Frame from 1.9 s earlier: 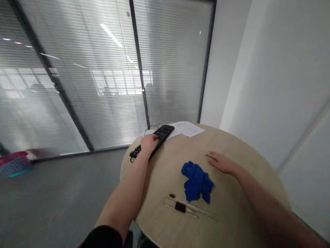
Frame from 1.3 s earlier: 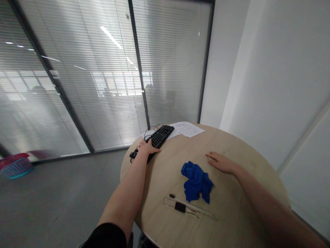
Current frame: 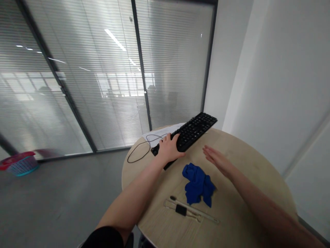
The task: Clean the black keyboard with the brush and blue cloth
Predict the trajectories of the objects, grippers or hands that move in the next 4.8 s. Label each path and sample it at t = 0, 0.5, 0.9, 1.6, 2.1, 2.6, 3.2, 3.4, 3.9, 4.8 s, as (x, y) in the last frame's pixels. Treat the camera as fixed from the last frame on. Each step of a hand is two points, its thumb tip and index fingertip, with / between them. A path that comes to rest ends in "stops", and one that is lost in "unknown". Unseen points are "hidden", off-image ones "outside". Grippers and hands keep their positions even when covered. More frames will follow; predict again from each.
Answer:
black keyboard: (187, 136) (205, 140) (209, 142) (225, 141) (247, 129) (221, 134) (194, 139) (192, 142) stops
left hand: (185, 155)/(179, 134) (197, 166)/(193, 139) (189, 146)/(184, 133) (167, 152)/(167, 148) (170, 151)/(170, 149) (177, 145)/(177, 146) (165, 133)/(170, 133) (165, 140)/(167, 136) stops
right hand: (206, 149)/(203, 145) (212, 142)/(208, 140) (216, 142)/(214, 140) (234, 142)/(230, 139) (238, 138)/(247, 132) unknown

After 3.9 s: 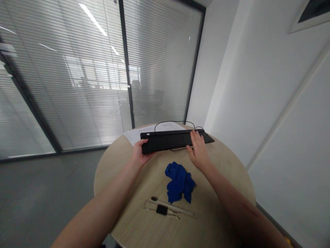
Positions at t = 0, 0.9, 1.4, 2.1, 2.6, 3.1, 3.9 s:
black keyboard: (175, 141) (175, 140) (177, 142) (174, 140) (176, 140) (184, 142) (235, 105)
left hand: (149, 141)/(150, 138) (149, 141)/(150, 137) (151, 142)/(152, 138) (148, 141)/(150, 136) (150, 141)/(151, 138) (155, 140)/(159, 137) (162, 142)/(166, 142)
right hand: (187, 146)/(190, 132) (189, 146)/(190, 133) (182, 153)/(181, 140) (188, 148)/(193, 133) (185, 153)/(183, 140) (194, 152)/(185, 139) (218, 131)/(223, 127)

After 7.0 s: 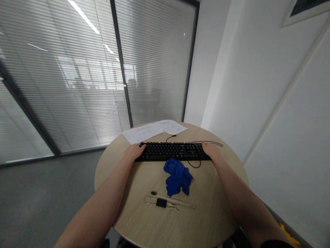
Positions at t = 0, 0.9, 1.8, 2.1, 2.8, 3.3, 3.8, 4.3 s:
white toothbrush with dark bristles: (173, 200) (173, 200) (173, 200) (173, 200) (174, 201) (181, 188) (182, 155) (168, 142)
blue cloth: (178, 177) (178, 177) (178, 177) (178, 177) (178, 177) (178, 177) (181, 187) (180, 189)
left hand: (145, 145)/(140, 150) (145, 145)/(142, 143) (146, 144)/(143, 144) (142, 142)/(141, 144) (151, 139)/(152, 139) (169, 166)/(173, 165) (168, 180)/(175, 178) (146, 155)/(147, 157)
right hand: (201, 141)/(205, 148) (197, 144)/(200, 145) (199, 141)/(204, 136) (170, 171)/(170, 172) (184, 196)/(183, 196) (195, 187)/(196, 189) (189, 157)/(190, 156) (173, 143)/(170, 144)

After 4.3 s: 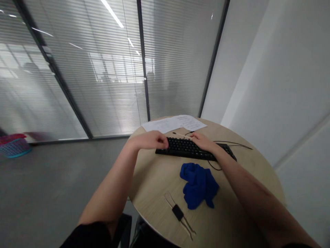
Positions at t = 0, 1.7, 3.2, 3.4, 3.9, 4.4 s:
white toothbrush with dark bristles: (187, 136) (214, 145) (170, 138) (169, 138) (170, 139) (173, 138)
wire keycap puller with black grip: (178, 212) (195, 179) (190, 181) stops
left hand: (167, 148)/(168, 150) (189, 168)/(186, 169) (158, 137)/(159, 139) (158, 137)/(159, 138) (157, 140)/(160, 139) (159, 139)/(162, 139)
right hand: (193, 139)/(189, 139) (213, 150)/(208, 154) (173, 138)/(170, 137) (174, 140)/(171, 138) (173, 140)/(171, 139) (176, 139)/(174, 139)

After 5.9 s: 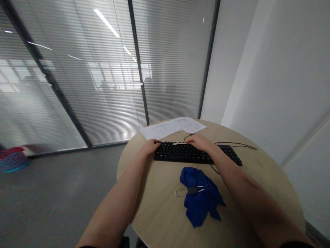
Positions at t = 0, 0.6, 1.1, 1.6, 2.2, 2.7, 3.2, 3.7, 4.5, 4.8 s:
white toothbrush with dark bristles: (184, 143) (199, 144) (196, 143) (187, 143) (191, 143) (193, 143) (194, 143) (190, 143) (198, 143) (197, 142)
right hand: (189, 143)/(185, 144) (204, 144)/(201, 143) (199, 144)/(197, 143) (191, 143)/(187, 144) (196, 143)/(192, 143) (199, 143)/(194, 143) (199, 143)/(194, 143) (195, 143)/(191, 143) (202, 143)/(198, 143) (202, 144)/(198, 143)

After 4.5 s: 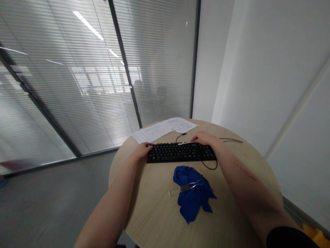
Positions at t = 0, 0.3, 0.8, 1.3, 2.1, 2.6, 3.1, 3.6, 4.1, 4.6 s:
white toothbrush with dark bristles: (189, 143) (189, 142) (191, 142) (188, 142) (200, 141) (203, 141) (207, 140) (211, 137) (205, 140) (202, 147)
right hand: (193, 143)/(190, 143) (194, 143)/(190, 143) (196, 143)/(192, 142) (194, 143)/(190, 142) (204, 144)/(202, 142) (208, 143)/(205, 142) (211, 143)/(207, 141) (213, 139)/(209, 138) (207, 142)/(203, 140) (202, 149)/(197, 145)

